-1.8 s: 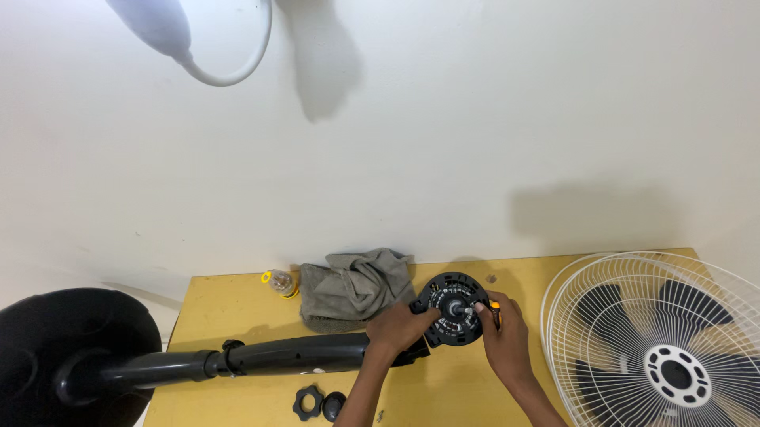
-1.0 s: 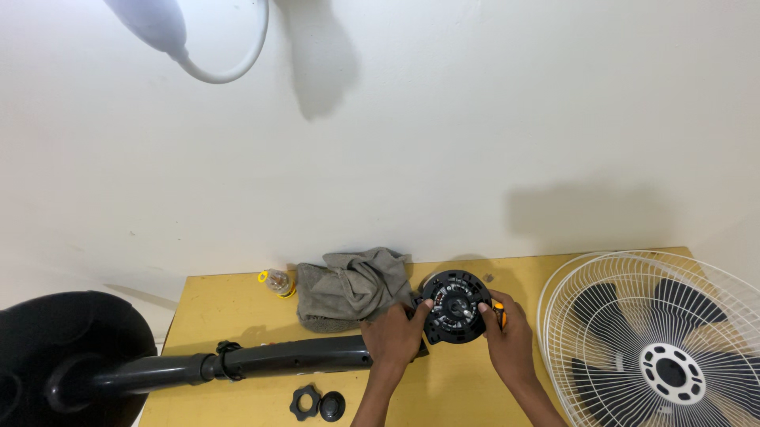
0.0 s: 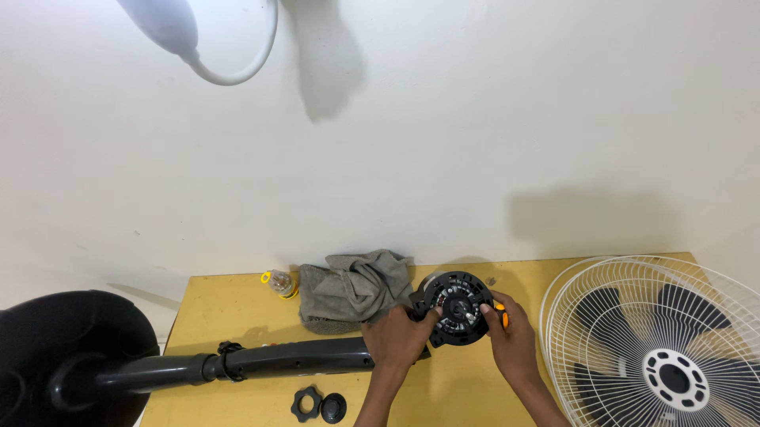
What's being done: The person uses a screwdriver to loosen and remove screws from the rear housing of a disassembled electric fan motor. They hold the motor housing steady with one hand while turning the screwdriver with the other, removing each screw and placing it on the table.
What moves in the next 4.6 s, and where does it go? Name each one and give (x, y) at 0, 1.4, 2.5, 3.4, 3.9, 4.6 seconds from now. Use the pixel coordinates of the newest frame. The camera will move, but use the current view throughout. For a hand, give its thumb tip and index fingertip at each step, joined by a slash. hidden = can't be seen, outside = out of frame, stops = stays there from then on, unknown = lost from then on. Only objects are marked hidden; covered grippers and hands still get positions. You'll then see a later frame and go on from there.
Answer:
orange and black screwdriver: (502, 314) (511, 290) (471, 289) (459, 288) (464, 280) (460, 281)
right hand: (484, 306)/(487, 294) (510, 288)/(517, 262) (468, 295)/(474, 281) (465, 294)/(457, 260) (456, 285)/(466, 275) (469, 289)/(455, 255)

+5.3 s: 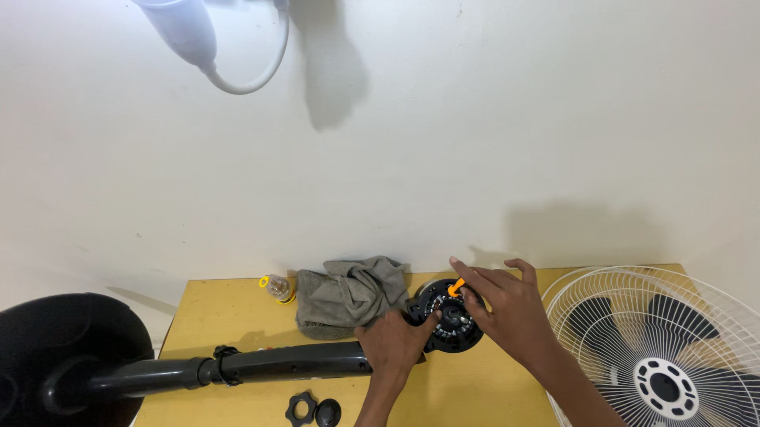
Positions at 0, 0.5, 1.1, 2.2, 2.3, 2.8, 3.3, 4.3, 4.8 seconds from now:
orange and black screwdriver: (456, 287) (458, 288) (453, 285) (501, 393) (501, 393) (515, 417) (500, 358) (487, 305) (472, 314)
right hand: (466, 295)/(455, 262) (459, 295)/(464, 272) (452, 294)/(448, 265) (475, 286)/(466, 271) (508, 278)/(505, 265) (500, 420)/(518, 384) (500, 347)/(493, 338) (479, 281)/(482, 275) (468, 296)/(470, 283)

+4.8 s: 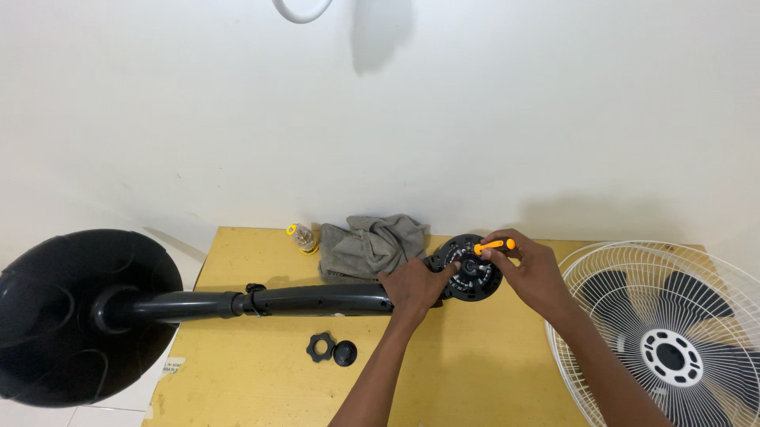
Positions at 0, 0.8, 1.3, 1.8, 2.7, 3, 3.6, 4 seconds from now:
orange and black screwdriver: (490, 247) (480, 241) (471, 241) (475, 238) (475, 231) (476, 232) stops
right hand: (485, 251)/(488, 241) (475, 251)/(478, 232) (476, 245)/(466, 215) (465, 245)/(470, 237) (467, 244)/(478, 228) (478, 240)/(480, 228) (474, 241)/(479, 229) (475, 247)/(494, 240)

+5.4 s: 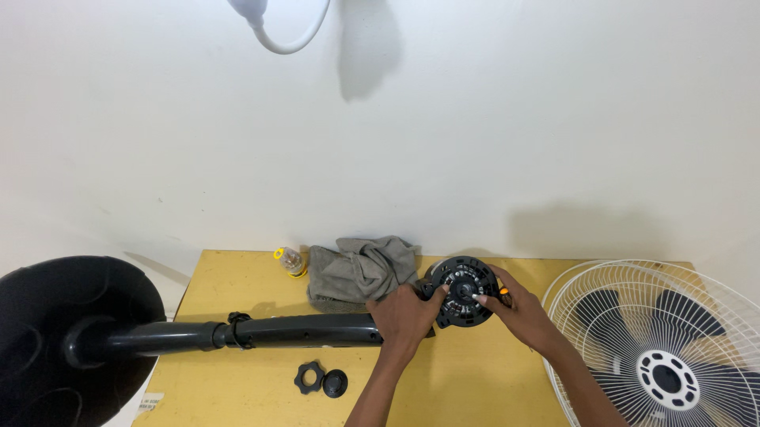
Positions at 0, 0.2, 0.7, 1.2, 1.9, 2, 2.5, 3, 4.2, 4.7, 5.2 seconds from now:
orange and black screwdriver: (503, 294) (504, 294) (503, 295) (507, 256) (485, 264) (485, 265) (482, 267) (476, 270) (468, 270) (467, 266) (471, 271)
right hand: (478, 298)/(484, 268) (477, 300)/(482, 270) (480, 305)/(488, 273) (507, 264)/(510, 241) (486, 269)/(488, 251) (485, 269)/(487, 251) (481, 273)/(483, 257) (470, 280)/(480, 262) (468, 272)/(471, 262) (470, 270)/(463, 239) (470, 276)/(470, 252)

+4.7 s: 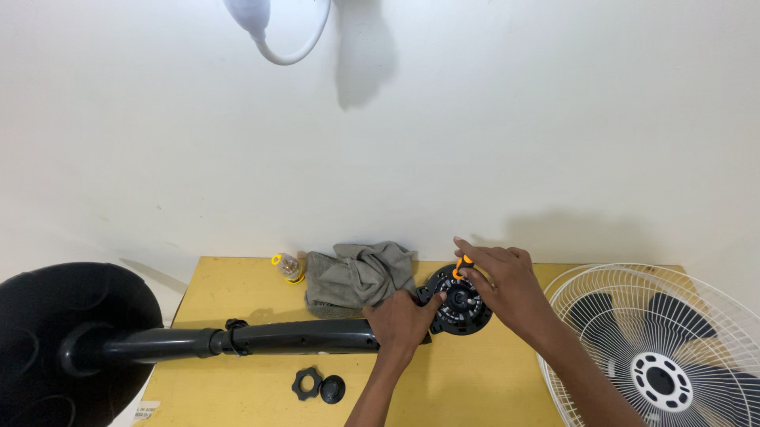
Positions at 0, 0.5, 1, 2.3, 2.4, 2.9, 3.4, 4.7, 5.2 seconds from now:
orange and black screwdriver: (461, 268) (466, 273) (459, 279) (462, 274) (462, 274) (478, 272) stops
right hand: (464, 272)/(457, 242) (464, 277)/(464, 254) (460, 290)/(459, 263) (470, 281)/(464, 259) (471, 283)/(464, 261) (477, 278)/(481, 259) stops

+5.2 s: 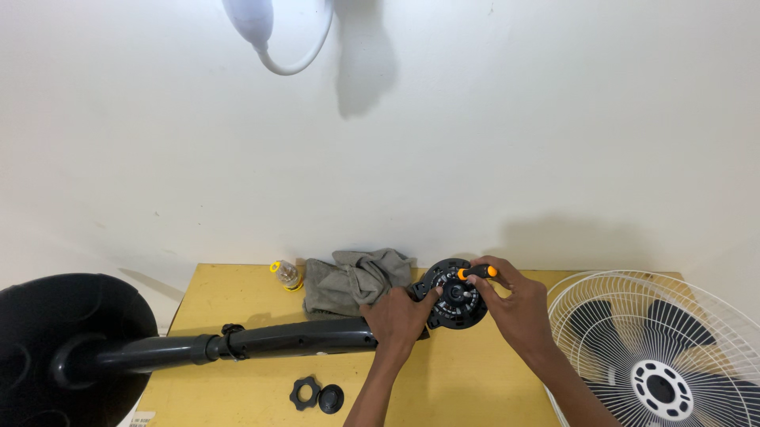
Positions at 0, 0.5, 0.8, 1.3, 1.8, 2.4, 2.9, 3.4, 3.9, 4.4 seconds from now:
orange and black screwdriver: (474, 273) (473, 272) (472, 271) (468, 273) (460, 270) (457, 273) (461, 271) stops
right hand: (471, 278)/(475, 260) (471, 277)/(475, 261) (470, 277)/(472, 261) (467, 281)/(469, 263) (456, 277)/(458, 252) (458, 280)/(450, 249) (457, 278)/(460, 257) (463, 275)/(460, 258) (457, 276)/(462, 264) (463, 272)/(474, 265)

